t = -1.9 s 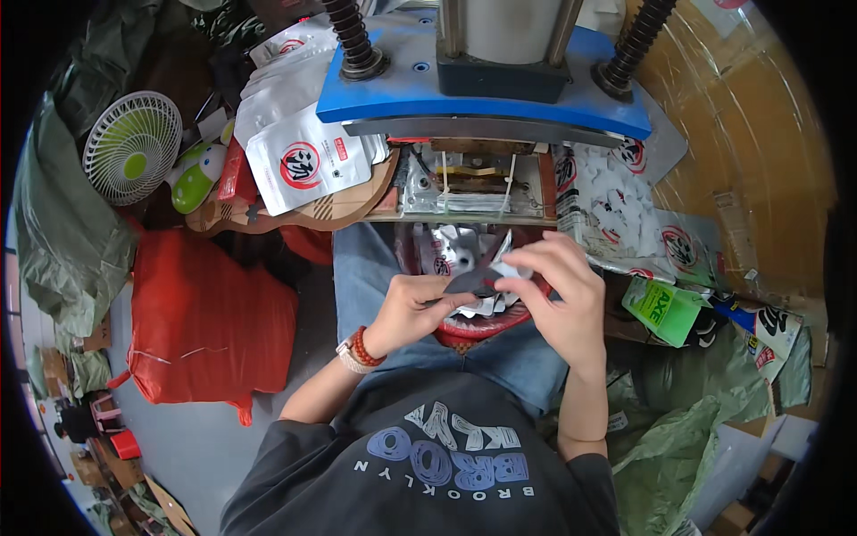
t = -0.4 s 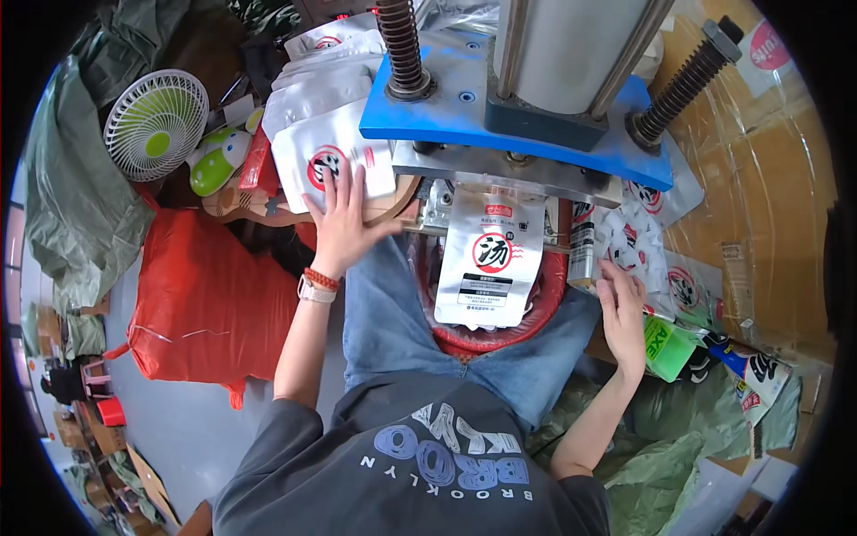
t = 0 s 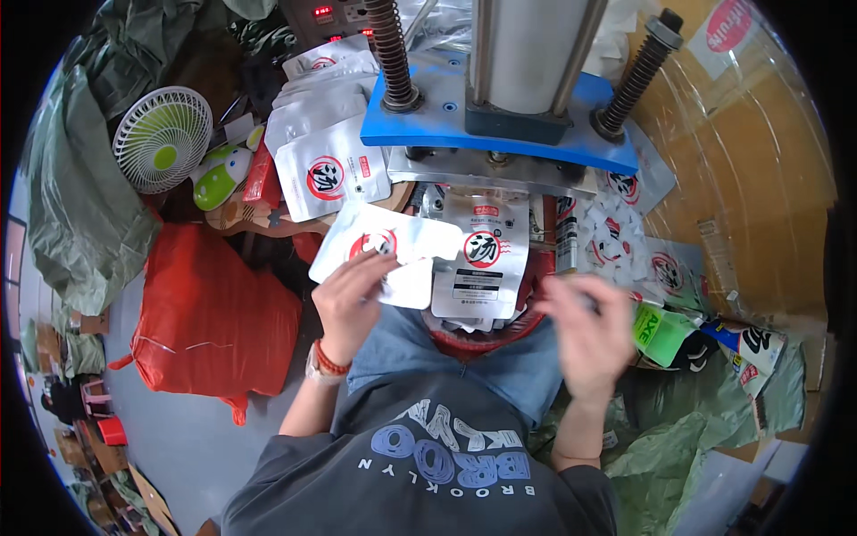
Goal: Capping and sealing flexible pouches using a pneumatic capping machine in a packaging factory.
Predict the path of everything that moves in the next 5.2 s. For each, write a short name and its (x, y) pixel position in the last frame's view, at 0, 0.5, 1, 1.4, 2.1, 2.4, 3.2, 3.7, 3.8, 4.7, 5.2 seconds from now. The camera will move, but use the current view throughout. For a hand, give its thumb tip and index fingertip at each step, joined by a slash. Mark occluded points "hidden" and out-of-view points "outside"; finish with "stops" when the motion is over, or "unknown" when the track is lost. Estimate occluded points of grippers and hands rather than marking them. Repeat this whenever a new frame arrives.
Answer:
silver printed pouch: (383, 255) (453, 282) (477, 260) (487, 288) (487, 288) (487, 288) hidden hidden hidden hidden hidden
silver printed pouch: (332, 172) (332, 172) (332, 172) (332, 172) (381, 250) (411, 274) (488, 278) (477, 248) (478, 263) (478, 263) hidden
silver printed pouch: hidden hidden hidden hidden (333, 173) (333, 173) (333, 173) (333, 173) (333, 173) (456, 322) (480, 258)
white plastic spout cap: hidden (524, 313) (481, 198) hidden hidden hidden hidden hidden hidden hidden hidden
white plastic spout cap: hidden hidden hidden hidden hidden (563, 346) (513, 277) (505, 268) (503, 266) (485, 245) hidden
left hand: (371, 282)/(390, 261) (432, 310)/(456, 291) (466, 253)/(471, 256) (395, 223)/(397, 209) (354, 285)/(357, 263) (396, 316)/(413, 292) (475, 305)/(479, 302) (463, 227)/(464, 227) (435, 212)/(414, 191) (453, 328)/(461, 318) (477, 232)/(479, 229)
right hand: (560, 302)/(557, 280) (520, 340)/(530, 315) (552, 291)/(591, 234) (541, 270)/(550, 268) (526, 299)/(544, 276) (546, 358)/(570, 339) (505, 286)/(524, 270) (589, 273)/(591, 269) (591, 285)/(591, 277) (483, 348)/(495, 301) (595, 270)/(600, 260)

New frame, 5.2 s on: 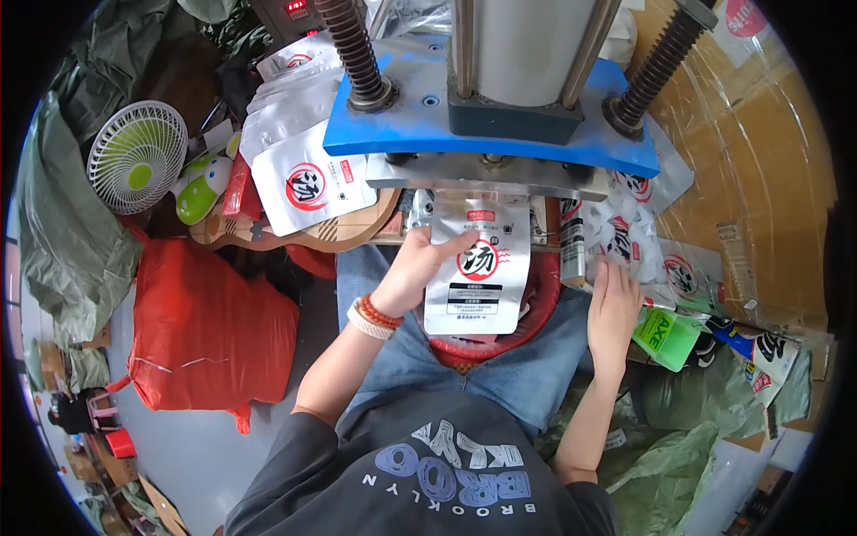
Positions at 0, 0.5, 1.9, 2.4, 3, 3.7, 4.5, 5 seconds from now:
silver printed pouch: (313, 181) (336, 246) (479, 264) (479, 264) hidden hidden hidden hidden
silver printed pouch: hidden (315, 182) (335, 220) (441, 367) (477, 268) (482, 257) hidden hidden
silver printed pouch: hidden hidden (308, 178) (308, 178) (308, 178) (404, 309) (476, 266) (474, 264)
white plastic spout cap: hidden hidden (602, 268) (494, 423) hidden hidden hidden hidden
left hand: (472, 238)/(475, 233) (339, 268)/(348, 245) (359, 254)/(347, 217) (435, 382)/(453, 361) (470, 234)/(475, 231) (383, 332)/(403, 315) (468, 238)/(477, 239) (437, 236)/(446, 244)
right hand: (603, 273)/(607, 261) (597, 288)/(615, 270) (606, 283)/(607, 267) (479, 426)/(490, 380) (591, 271)/(598, 260) (464, 381)/(499, 347) (593, 242)/(604, 227) (594, 250)/(592, 222)

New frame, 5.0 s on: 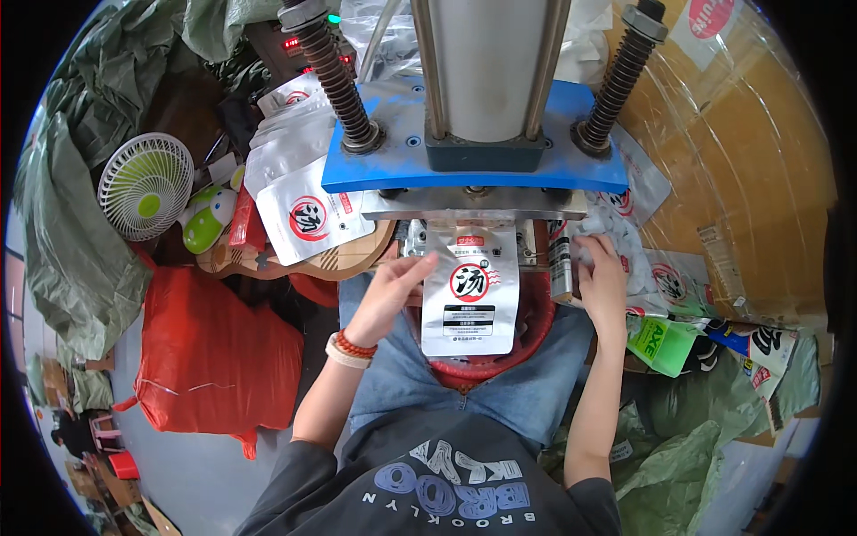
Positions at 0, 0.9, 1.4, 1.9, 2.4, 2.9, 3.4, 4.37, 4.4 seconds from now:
silver printed pouch: (315, 213) (402, 321) (472, 320) (471, 288) (471, 288) hidden hidden hidden hidden
silver printed pouch: hidden (314, 213) (314, 213) (314, 213) (375, 305) (408, 322) (469, 311) (473, 271) (473, 271)
silver printed pouch: hidden hidden hidden hidden (319, 211) (319, 211) (319, 211) (386, 298) (398, 308)
white plastic spout cap: hidden (521, 369) (482, 250) hidden hidden hidden hidden hidden hidden
white plastic spout cap: hidden hidden hidden hidden (600, 329) (529, 277) (474, 240) hidden hidden
left hand: (432, 262)/(442, 269) (366, 347)/(386, 326) (455, 315)/(458, 326) (387, 250)/(359, 215) (358, 333)/(373, 313) (402, 362)/(423, 340) (463, 298)/(469, 301) (366, 333)/(386, 312) (379, 340)/(399, 320)
right hand: (583, 266)/(580, 240) (515, 384)/(541, 366) (530, 342)/(571, 293) (583, 283)/(587, 280) (578, 331)/(594, 304) (515, 367)/(500, 344) (571, 318)/(604, 267) (493, 342)/(499, 317) (487, 351)/(491, 328)

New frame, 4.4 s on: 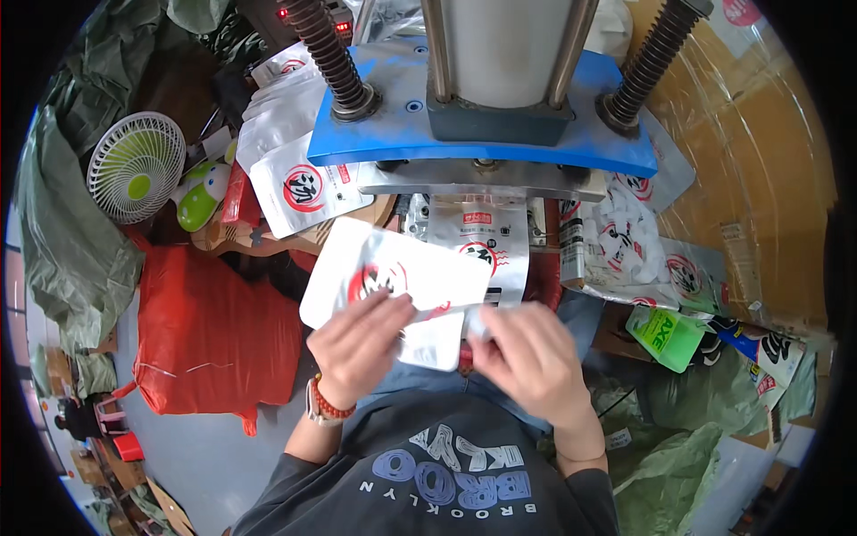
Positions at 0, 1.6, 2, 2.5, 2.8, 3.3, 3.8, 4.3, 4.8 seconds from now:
silver printed pouch: (394, 292) (468, 358) (468, 358) (468, 358) (468, 358) (468, 358) hidden hidden hidden
silver printed pouch: (311, 184) (426, 375) (474, 279) (476, 274) (476, 274) (476, 274) (476, 274) (476, 274) hidden
silver printed pouch: hidden (307, 188) (307, 188) (335, 208) (359, 264) (462, 353) (471, 272) (460, 282) (460, 282)
silver printed pouch: hidden hidden hidden hidden (311, 185) (311, 185) (311, 185) (356, 259) (478, 315)
white plastic spout cap: hidden hidden (475, 195) (476, 207) (476, 214) (476, 225) hidden hidden hidden
white plastic spout cap: hidden hidden hidden hidden (614, 281) (506, 334) (496, 308) (484, 282) (472, 255)
white plastic spout cap: hidden hidden hidden hidden hidden hidden hidden (567, 336) (506, 267)
left hand: (375, 323)/(396, 303) (406, 371)/(416, 359) (460, 244)/(466, 257) (367, 250)/(348, 210) (344, 289)/(353, 267) (460, 345)/(462, 334) (437, 224)/(436, 219) (345, 287)/(358, 263) (461, 316)/(463, 317)
right hand: (490, 340)/(495, 317) (480, 432)/(473, 429) (613, 283)/(638, 244) (585, 269)/(597, 248) (605, 298)/(619, 278) (517, 359)/(520, 323) (580, 259)/(586, 254) (543, 343)/(565, 319) (501, 342)/(528, 285)

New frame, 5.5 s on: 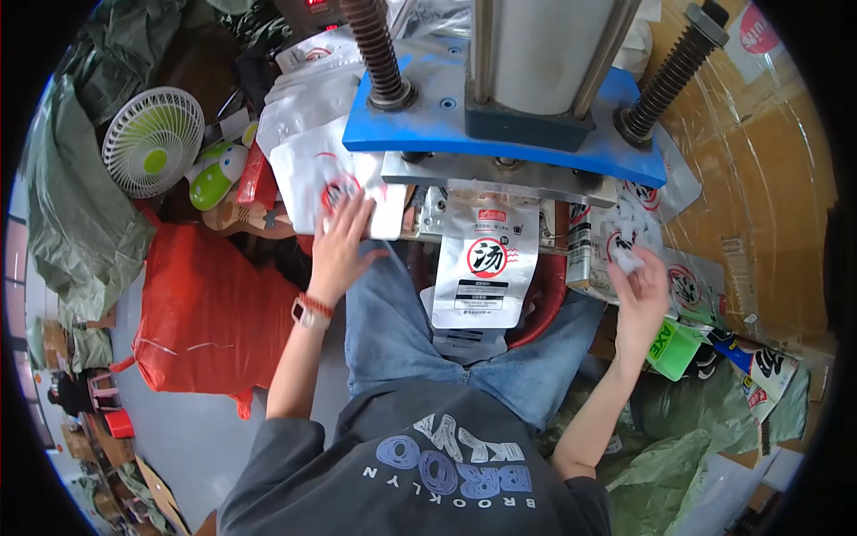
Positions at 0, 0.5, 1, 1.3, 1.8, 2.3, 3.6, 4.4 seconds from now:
silver printed pouch: (348, 198) (428, 330) (475, 294) (481, 274) (482, 265) (486, 254) hidden hidden
bunch of silver pouches: hidden hidden hidden hidden hidden (301, 113) (301, 113) (325, 128)
white plastic spout cap: (625, 259) (577, 270) (515, 283) (497, 197) hidden hidden hidden hidden
left hand: (373, 240)/(361, 198) (413, 347)/(435, 335) (484, 312)/(488, 306) (476, 250)/(484, 252) (477, 229)/(484, 227) outside (325, 141)/(309, 108) (375, 201)/(354, 152)
right hand: (609, 272)/(632, 249) (478, 386)/(480, 365) (509, 294)/(524, 269) (590, 303)/(598, 286) (540, 359)/(541, 343) (456, 316)/(459, 292) (427, 351)/(427, 340) (373, 300)/(374, 285)

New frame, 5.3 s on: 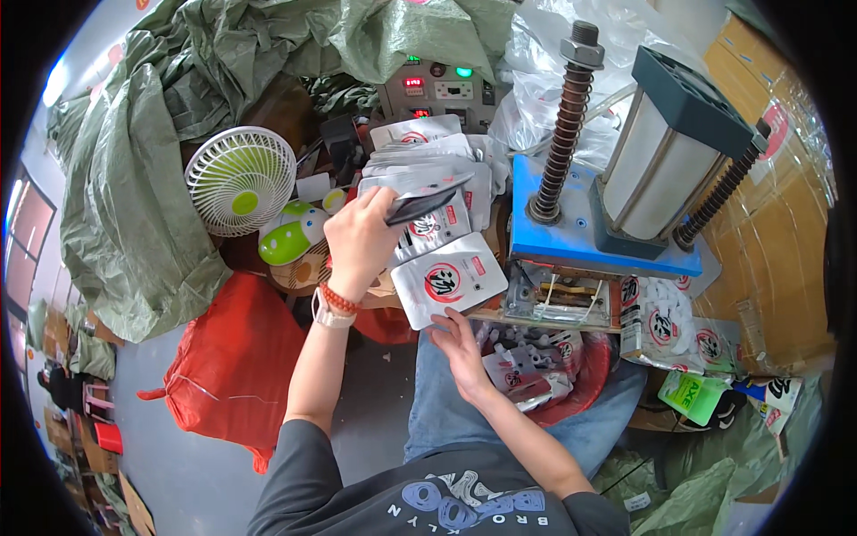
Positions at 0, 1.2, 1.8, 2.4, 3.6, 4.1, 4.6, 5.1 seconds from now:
bunch of silver pouches: (418, 201) (419, 228) (421, 231) (427, 235) (460, 211) stops
silver printed pouch: hidden hidden hidden hidden (479, 323) (565, 360) (567, 340) (567, 340)
silver printed pouch: hidden hidden hidden hidden (444, 247) (444, 247) (444, 247) (513, 336)
white plastic spout cap: hidden hidden hidden hidden (669, 371) (572, 340) hidden hidden
left hand: (413, 216)/(387, 209) (350, 213)/(333, 201) (401, 195)/(358, 177) (404, 204)/(377, 188) (455, 349)/(470, 332) (546, 382)/(549, 375) (501, 293)/(477, 264) (473, 358)/(491, 344)
right hand: (439, 329)/(442, 310) (401, 229)/(391, 242) (429, 244)/(491, 211) (442, 256)/(492, 234) (651, 376)/(677, 356) (581, 386)/(607, 340) (653, 362)/(654, 354) (600, 393)/(612, 374)

